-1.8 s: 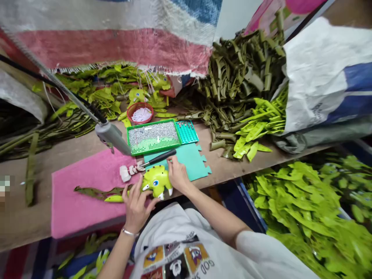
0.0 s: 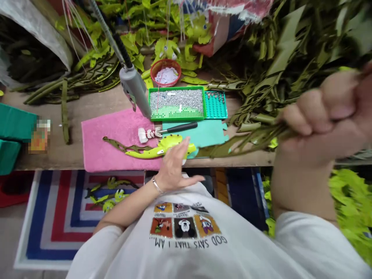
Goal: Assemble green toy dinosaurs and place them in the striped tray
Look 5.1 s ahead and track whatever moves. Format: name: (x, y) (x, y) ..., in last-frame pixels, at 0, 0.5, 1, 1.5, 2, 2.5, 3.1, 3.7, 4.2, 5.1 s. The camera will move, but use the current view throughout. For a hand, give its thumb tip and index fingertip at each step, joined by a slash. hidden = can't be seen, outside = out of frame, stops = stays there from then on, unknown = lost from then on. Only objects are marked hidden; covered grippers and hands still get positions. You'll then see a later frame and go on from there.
lime green triceratops toy body: (171, 146) (173, 148) (177, 147) (175, 147) (173, 149) (172, 150) (172, 150) (132, 158) (134, 160) (152, 144)
dark olive openwork plastic limb: (247, 143) (238, 148) (222, 136) (217, 136) (214, 138) (211, 136) (213, 140) (203, 155) (194, 164) (201, 148)
left hand: (203, 177)/(188, 141) (207, 165)/(213, 151) (188, 168)/(177, 135) (188, 166)/(180, 139) (182, 164)/(177, 138) (182, 166)/(177, 141) (180, 167)/(176, 142) (126, 170)/(128, 158) (128, 167)/(128, 160) (153, 150)/(151, 144)
right hand: outside/(335, 65) (207, 169)/(208, 167) (207, 139)/(206, 136) (202, 138)/(197, 141) (196, 144)/(192, 144) (196, 140)/(192, 141) (183, 152)/(189, 146) (165, 156)/(161, 152) (165, 125)/(164, 128) (242, 124)/(242, 121)

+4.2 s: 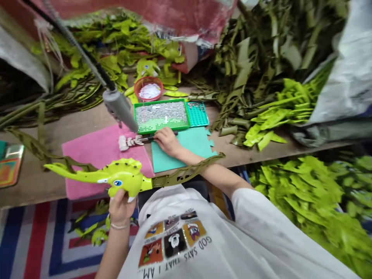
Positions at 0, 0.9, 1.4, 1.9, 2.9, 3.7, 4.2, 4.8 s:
lime green triceratops toy body: (124, 178) (142, 160) (141, 160) (138, 161) (131, 164) (135, 157) stops
dark olive openwork plastic limb: (186, 173) (190, 157) (185, 153) (182, 154) (188, 156) (185, 153) stops
left hand: (118, 187)/(117, 179) (143, 165)/(141, 160) (144, 165)/(144, 159) (141, 164)/(139, 157) (151, 169)/(143, 164) (170, 162)/(170, 150) (168, 162)/(167, 151) (167, 165)/(168, 154)
right hand: (153, 138)/(153, 141) (221, 130)/(222, 127) (161, 161)/(168, 144) (167, 167)/(161, 163) (158, 172)/(151, 163) (234, 130)/(230, 127) (269, 115)/(266, 107) (241, 86)/(236, 81)

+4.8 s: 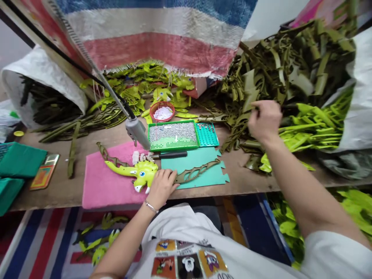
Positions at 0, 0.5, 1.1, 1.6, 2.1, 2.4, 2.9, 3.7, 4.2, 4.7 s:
dark olive openwork plastic limb: (195, 172) (199, 172) (201, 171) (201, 171) (200, 169) (200, 169) (202, 170) (195, 159) (197, 172) (198, 169)
lime green curved cover piece: hidden (185, 113) (186, 109) (196, 175) (197, 174) (197, 174) (196, 174) (193, 165) (194, 178) (194, 174)
left hand: (176, 183)/(177, 172) (175, 184)/(175, 178) (172, 185)/(174, 175) (177, 186)/(174, 176) (182, 189)/(175, 173) (179, 185)/(175, 173) (179, 185)/(176, 175) (179, 182)/(175, 173) (185, 189)/(178, 180) (187, 179)/(182, 177)
right hand: (251, 111)/(246, 105) (192, 114)/(191, 112) (196, 111)/(193, 108) (200, 169)/(190, 169) (190, 182)/(195, 169) (189, 181)/(195, 171) (190, 182)/(197, 173) (200, 176)/(212, 178) (183, 111)/(180, 111) (185, 117)/(184, 112)

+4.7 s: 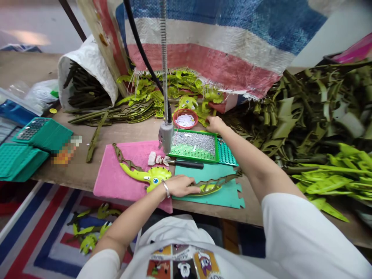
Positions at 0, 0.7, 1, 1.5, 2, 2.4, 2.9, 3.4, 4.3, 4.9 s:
lime green triceratops toy body: (157, 178) (157, 173) (158, 175) (159, 176) (156, 174) (159, 174) (159, 176) (160, 166) (154, 165) (158, 178)
dark olive openwork plastic limb: (214, 184) (211, 187) (207, 188) (208, 188) (212, 186) (217, 184) (214, 183) (212, 179) (199, 180) (196, 187)
lime green curved cover piece: hidden (215, 163) (202, 195) (202, 194) (207, 193) (207, 192) (207, 190) (219, 184) (194, 181) (198, 192)
left hand: (201, 192)/(195, 188) (197, 182)/(191, 187) (199, 182)/(189, 186) (199, 203)/(193, 194) (196, 199)/(192, 193) (196, 199)/(193, 191) (181, 188)/(193, 178) (194, 179)/(200, 169) (219, 186)/(214, 180) (155, 179)/(163, 162)
right hand: (207, 128)/(206, 122) (217, 166)/(212, 154) (203, 199)/(199, 187) (200, 196)/(198, 185) (210, 193)/(218, 177) (219, 186)/(221, 192) (210, 191)/(221, 181) (195, 183)/(191, 181) (217, 185)/(217, 183) (212, 189)/(206, 181)

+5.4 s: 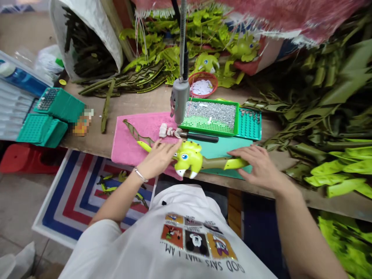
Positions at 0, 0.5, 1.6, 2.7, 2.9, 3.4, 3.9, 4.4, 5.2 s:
lime green triceratops toy body: (188, 157) (205, 157) (201, 154) stops
dark olive openwork plastic limb: (230, 161) (238, 161) stops
lime green curved cover piece: (235, 164) (248, 162) stops
pinch of small silver screws: hidden (220, 114) (219, 120) (190, 166) (186, 167) (181, 165) (174, 168) (170, 164) (178, 169)
left hand: (169, 155)/(180, 140) (190, 156)/(202, 142) (208, 118)/(215, 115) (186, 158)/(194, 156) (181, 160)/(189, 157) (175, 159)/(184, 155) (171, 159)/(179, 157) (163, 160)/(170, 154) (183, 167)/(181, 159)
right hand: (236, 167)/(227, 155) (223, 116)/(216, 112) (222, 120)/(224, 118) (199, 164)/(195, 164) (198, 161)/(198, 160) (191, 159)/(191, 158) (179, 163)/(176, 162) (180, 154)/(178, 154) (190, 168)/(193, 164)

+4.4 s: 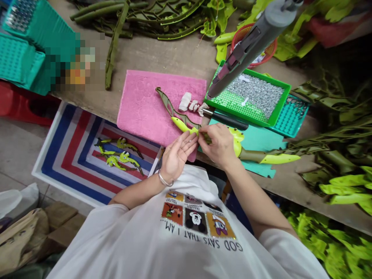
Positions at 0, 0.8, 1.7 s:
lime green triceratops toy body: (232, 139) (232, 139) (225, 144)
lime green curved cover piece: (280, 159) (280, 159) (288, 159)
pinch of small silver screws: (187, 143) (197, 150) hidden
left hand: (180, 138)/(190, 132) (205, 149)/(203, 140) (178, 116)/(170, 111)
right hand: (201, 134)/(198, 134) (212, 152)/(220, 150) (236, 146)/(251, 135)

